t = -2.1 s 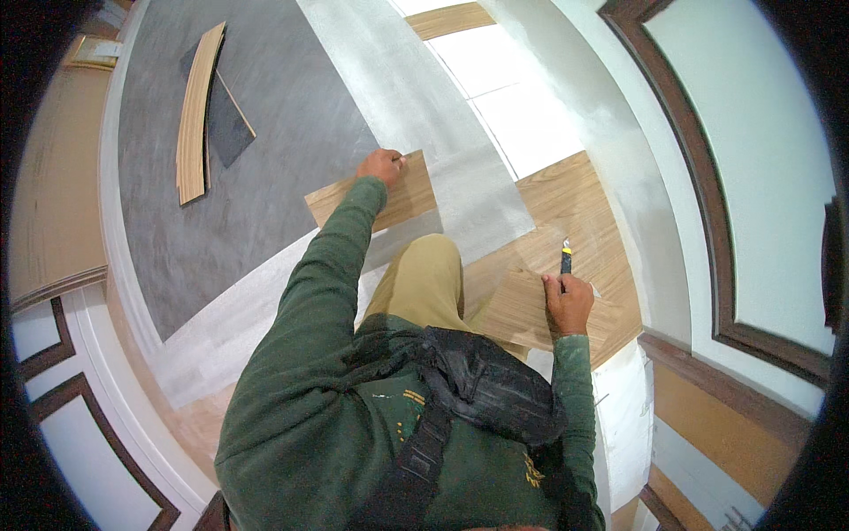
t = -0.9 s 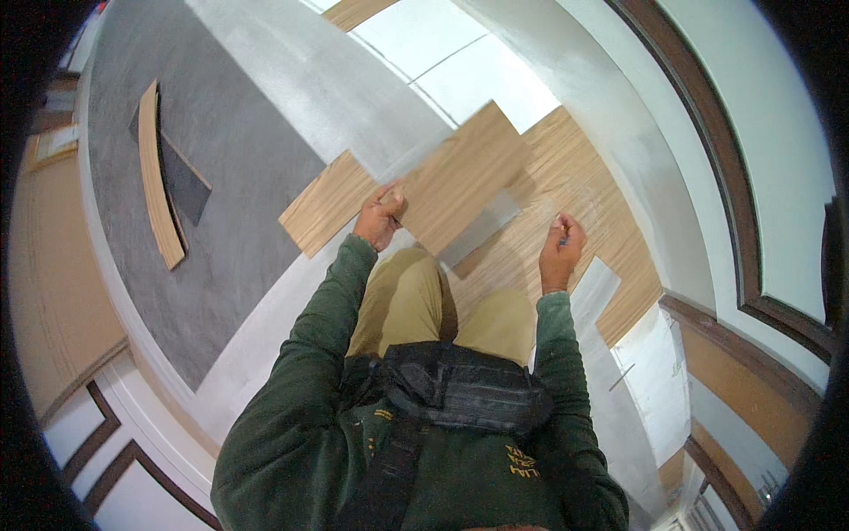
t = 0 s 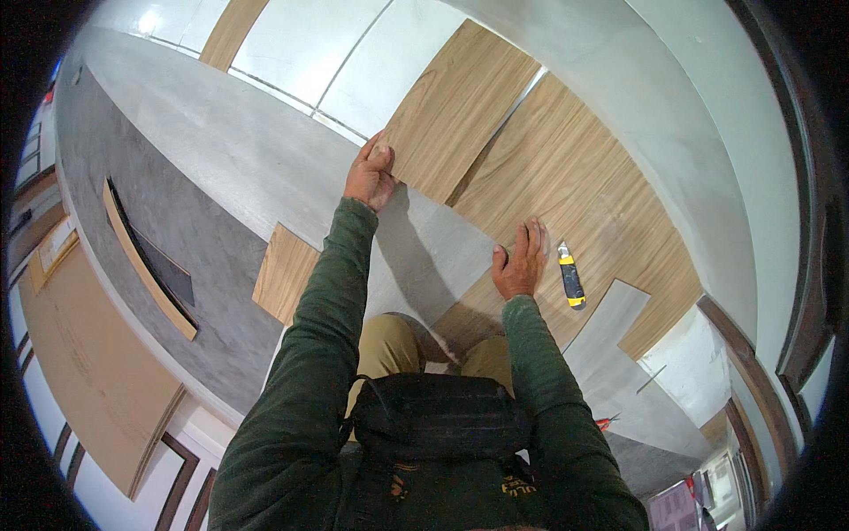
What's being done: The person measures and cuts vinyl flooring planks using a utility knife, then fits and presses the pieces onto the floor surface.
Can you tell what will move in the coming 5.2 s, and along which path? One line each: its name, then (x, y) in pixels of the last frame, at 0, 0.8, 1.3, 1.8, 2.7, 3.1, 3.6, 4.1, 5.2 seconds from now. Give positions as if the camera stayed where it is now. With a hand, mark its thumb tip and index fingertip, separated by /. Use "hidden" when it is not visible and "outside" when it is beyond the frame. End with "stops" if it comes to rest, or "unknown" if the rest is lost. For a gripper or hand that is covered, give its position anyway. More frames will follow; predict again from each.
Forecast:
medium-length cut wood-look vinyl plank: (458, 109) (443, 118) (452, 115) (448, 114) (466, 136) (469, 135) (445, 108) stops
left hand: (387, 148)/(385, 131) (399, 146)/(383, 132) (469, 145)/(424, 111) (470, 136)/(434, 101) (460, 178)/(442, 112) (462, 179)/(445, 113) (475, 145)/(445, 113) unknown

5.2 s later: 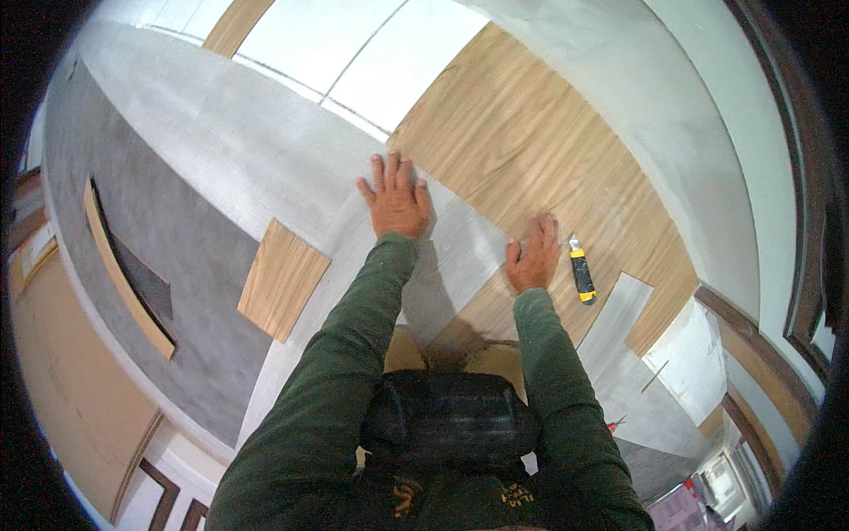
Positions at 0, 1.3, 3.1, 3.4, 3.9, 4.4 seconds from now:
medium-length cut wood-look vinyl plank: (462, 100) (462, 100) (442, 94) (406, 75) (450, 100) (476, 94)
left hand: (423, 187)/(406, 162) (432, 211)/(423, 180) (427, 58)/(411, 56) (369, 91)/(366, 86) (447, 123)/(454, 119) (447, 100)/(411, 82)

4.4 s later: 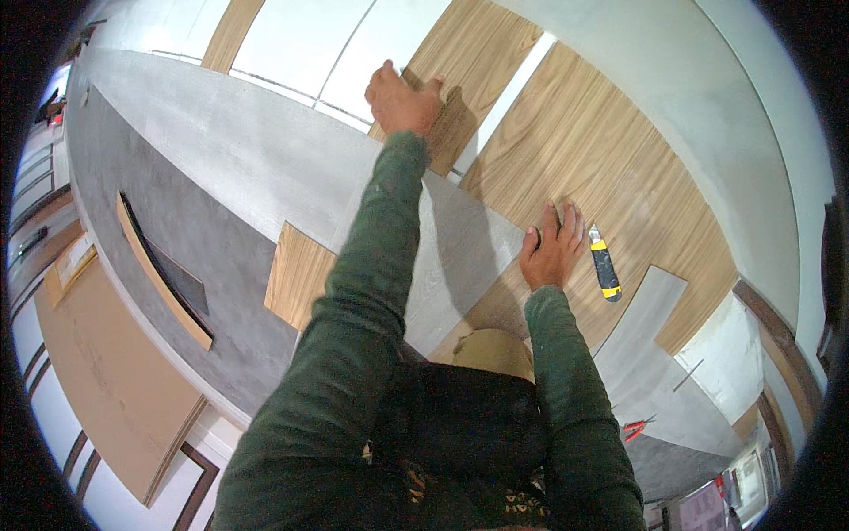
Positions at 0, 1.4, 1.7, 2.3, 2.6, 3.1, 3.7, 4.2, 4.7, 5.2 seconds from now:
medium-length cut wood-look vinyl plank: (460, 77) (449, 93) stops
left hand: (441, 85)/(400, 71) (426, 186)/(405, 152) (428, 181)/(402, 146) (429, 195)/(438, 164) (429, 189)/(428, 157) (442, 200)/(445, 168) (493, 119)/(495, 86) (412, 234)/(404, 204) (420, 239)/(415, 208) (422, 243)/(418, 213)
right hand: (533, 230)/(550, 205) (538, 229)/(556, 204) (538, 226)/(557, 201) (539, 227)/(557, 202) (540, 228)/(558, 204) (538, 227)/(556, 203) (539, 234)/(557, 210) (537, 224)/(554, 201) (543, 221)/(561, 194) (458, 67)/(472, 36)

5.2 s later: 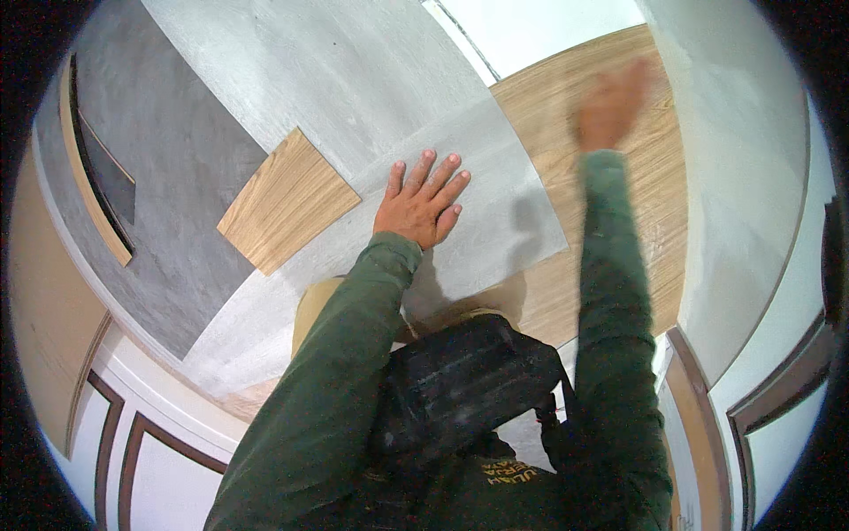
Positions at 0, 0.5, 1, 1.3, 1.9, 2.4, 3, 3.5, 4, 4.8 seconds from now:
right hand: (601, 67)/(630, 53) (578, 69)/(604, 50) (561, 72)/(589, 53) (561, 72)/(591, 53) (555, 101)/(578, 79) (512, 152)/(538, 121) (484, 239)/(497, 213) (495, 238)/(511, 211) (510, 372)/(516, 365) (497, 374)/(506, 365)

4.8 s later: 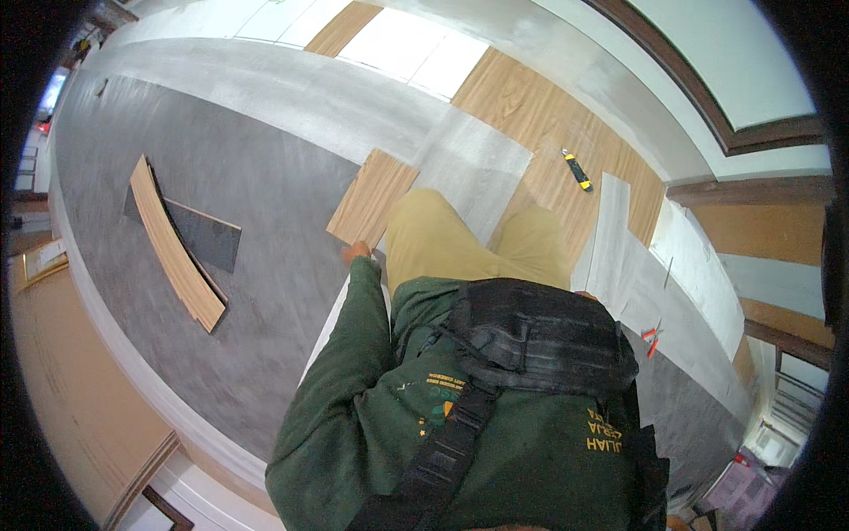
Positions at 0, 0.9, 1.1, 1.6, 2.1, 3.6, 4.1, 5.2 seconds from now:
short wood-look vinyl offcut: (371, 199) (389, 185) (360, 176) (410, 59) (446, 44) (288, 369) stops
left hand: (362, 242)/(357, 248) (360, 216)/(357, 214) (347, 209)/(338, 205) (396, 105)/(385, 102) (422, 89)/(412, 86) (306, 279)/(309, 274) (309, 266)/(312, 263) (239, 312)/(231, 318)
right hand: (572, 300)/(575, 293) (580, 287)/(581, 280) (571, 283)/(572, 276) (564, 292)/(564, 290) (571, 276)/(573, 276) (619, 305)/(618, 307) (610, 279)/(609, 281) (559, 229)/(564, 232)

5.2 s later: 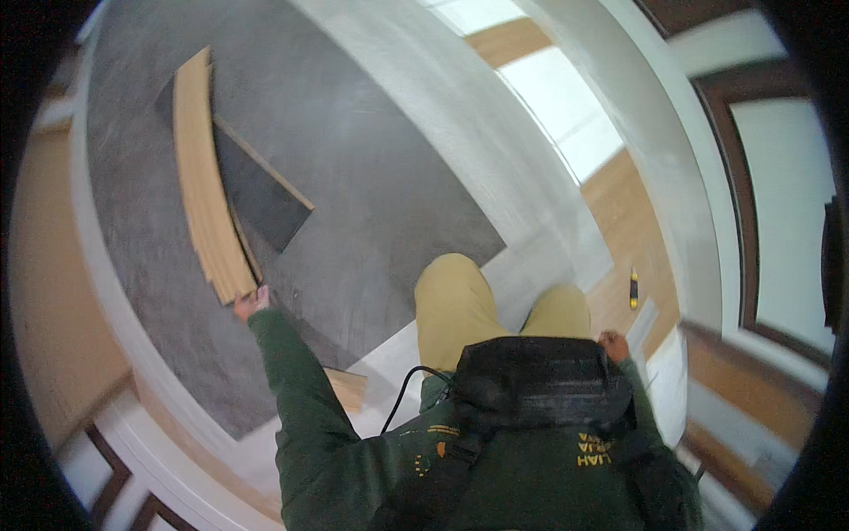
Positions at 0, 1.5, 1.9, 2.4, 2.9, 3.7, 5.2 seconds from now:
medium-length cut wood-look vinyl plank: (608, 179) (608, 179) (608, 179) (608, 179) (611, 168) (622, 151) (614, 174)
long wood-look vinyl plank: (202, 179) (387, 165) (432, 151) (457, 144) stops
left hand: (264, 285)/(248, 284) (447, 197)/(453, 192) (505, 207)/(507, 210) (587, 165)/(576, 154) (592, 177)/(588, 151) (616, 134)/(614, 136) (584, 209)/(602, 179)
right hand: (608, 336)/(607, 337) (576, 354)/(574, 351) (583, 329)/(582, 324) (608, 241)/(620, 236) (600, 248)/(613, 242) (600, 247)/(611, 241) unknown

